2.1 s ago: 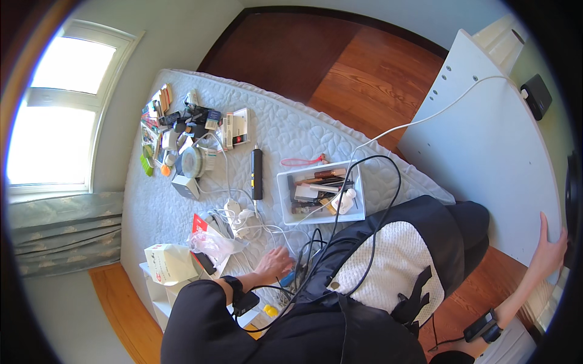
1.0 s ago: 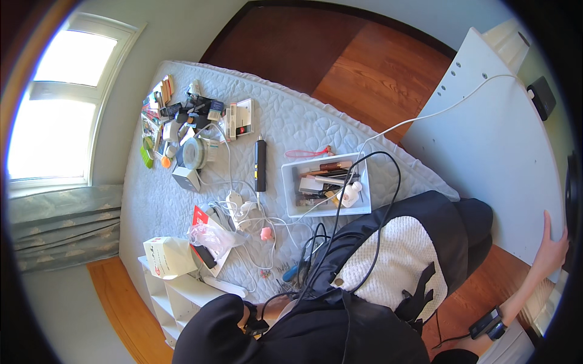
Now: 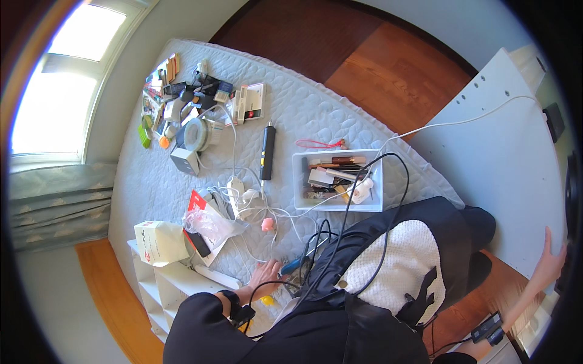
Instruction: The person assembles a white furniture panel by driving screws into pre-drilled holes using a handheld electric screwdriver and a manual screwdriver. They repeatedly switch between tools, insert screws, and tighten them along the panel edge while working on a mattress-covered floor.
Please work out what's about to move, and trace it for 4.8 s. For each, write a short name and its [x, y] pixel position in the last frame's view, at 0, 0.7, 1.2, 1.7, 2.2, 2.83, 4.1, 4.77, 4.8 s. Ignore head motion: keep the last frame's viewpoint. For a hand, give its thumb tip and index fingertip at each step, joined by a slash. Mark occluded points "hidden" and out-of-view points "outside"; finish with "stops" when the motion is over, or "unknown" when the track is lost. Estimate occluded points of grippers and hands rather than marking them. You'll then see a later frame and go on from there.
blue-handled manual screwdriver: [291, 266] [295, 155] [527, 254] [526, 254] [515, 197] [355, 129] [269, 200] [525, 200] [526, 200]
left hand: [286, 281]/[284, 269] [264, 171]/[265, 159] [505, 256]/[499, 241] [500, 258]/[494, 245] [491, 198]/[485, 184] [336, 142]/[335, 132] [266, 209]/[279, 205] [502, 208]/[495, 209] [502, 209]/[495, 211]
right hand: [551, 233]/[564, 242] [544, 232]/[559, 238] [529, 254]/[529, 234] [540, 234]/[537, 211] unknown

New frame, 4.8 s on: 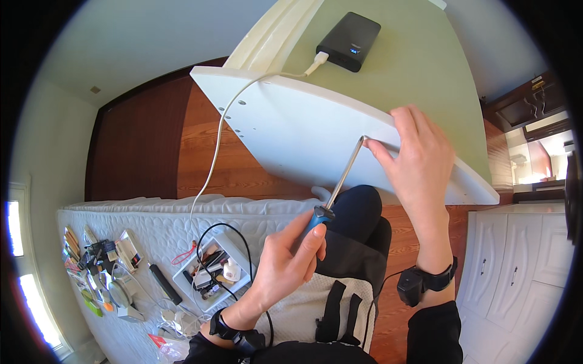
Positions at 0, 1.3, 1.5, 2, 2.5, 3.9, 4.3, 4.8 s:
blue-handled manual screwdriver: [322, 216] [324, 229] [337, 228] [337, 220] [336, 221] [333, 216] [311, 243] [180, 333]
left hand: [320, 227]/[326, 221] [340, 236]/[324, 215] [335, 229]/[338, 222] [326, 219]/[345, 217] [325, 219]/[345, 221] [330, 222]/[334, 213] [309, 249]/[309, 268] [184, 331]/[180, 332]
right hand: [373, 141]/[394, 121] [386, 123]/[390, 115] [380, 127]/[386, 110] [380, 126]/[386, 105] [379, 126]/[387, 107] [381, 126]/[389, 108] [380, 125]/[391, 109] [393, 110]/[423, 80]

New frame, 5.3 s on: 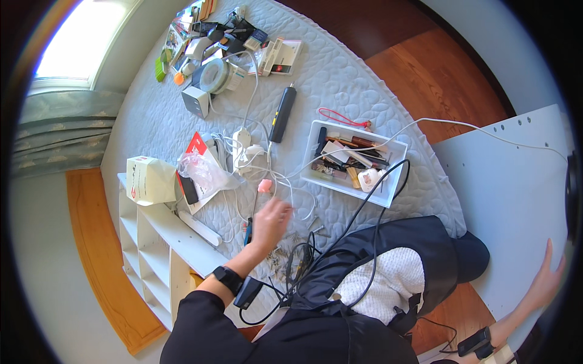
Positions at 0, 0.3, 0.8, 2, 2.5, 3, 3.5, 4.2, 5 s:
blue-handled manual screwdriver: [250, 227] [250, 227] [250, 227] [250, 227] [250, 227] [250, 227] [250, 227] [248, 225] [236, 214]
small bottle with yellow cap: hidden hidden hidden [245, 265] [244, 264] [244, 263] [237, 257] stops
left hand: [290, 213]/[285, 211] [318, 204]/[313, 201] [410, 214]/[414, 210] [267, 276]/[266, 275] [256, 272]/[252, 271] [254, 273]/[252, 273] [246, 268]/[243, 268] [249, 247]/[240, 243] [266, 230]/[265, 232]

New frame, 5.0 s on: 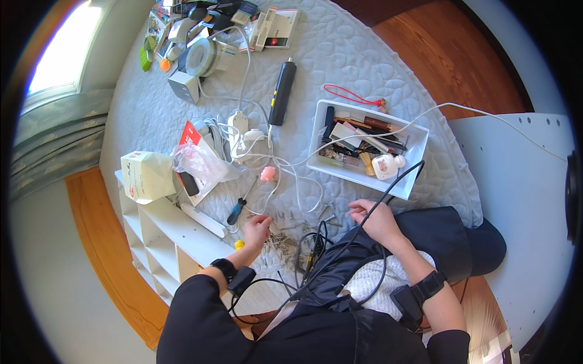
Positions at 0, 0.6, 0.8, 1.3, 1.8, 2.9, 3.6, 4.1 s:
black electric screwdriver: [281, 94] [281, 94] [281, 94] [281, 94] [281, 94] [281, 94] [247, 85] [515, 267]
small metal screw: hidden [435, 216] [505, 232] [552, 241] hidden hidden hidden hidden
left hand: [273, 218]/[272, 220] [432, 214]/[440, 211] [506, 232]/[513, 227] [556, 199]/[559, 199] [396, 65]/[396, 64] [287, 264]/[285, 266] [253, 98]/[251, 97] [528, 282]/[520, 260]
right hand: [352, 214]/[351, 207] [436, 221]/[428, 207] [506, 239]/[501, 228] [551, 247]/[550, 232] [547, 261]/[553, 243] [549, 258]/[556, 245] [550, 258]/[553, 246] [553, 252]/[550, 236]

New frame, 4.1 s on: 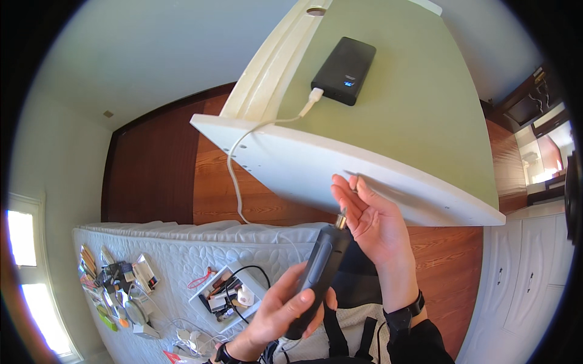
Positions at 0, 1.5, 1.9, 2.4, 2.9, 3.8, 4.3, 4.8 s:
black electric screwdriver: [317, 278] [330, 265] stops
left hand: [307, 292]/[324, 261] [326, 272]/[341, 265] [331, 272]/[341, 261] [330, 272]/[336, 265] [332, 274]/[338, 258] [331, 275]/[338, 257] [317, 283]/[344, 257] [335, 292]/[344, 252]

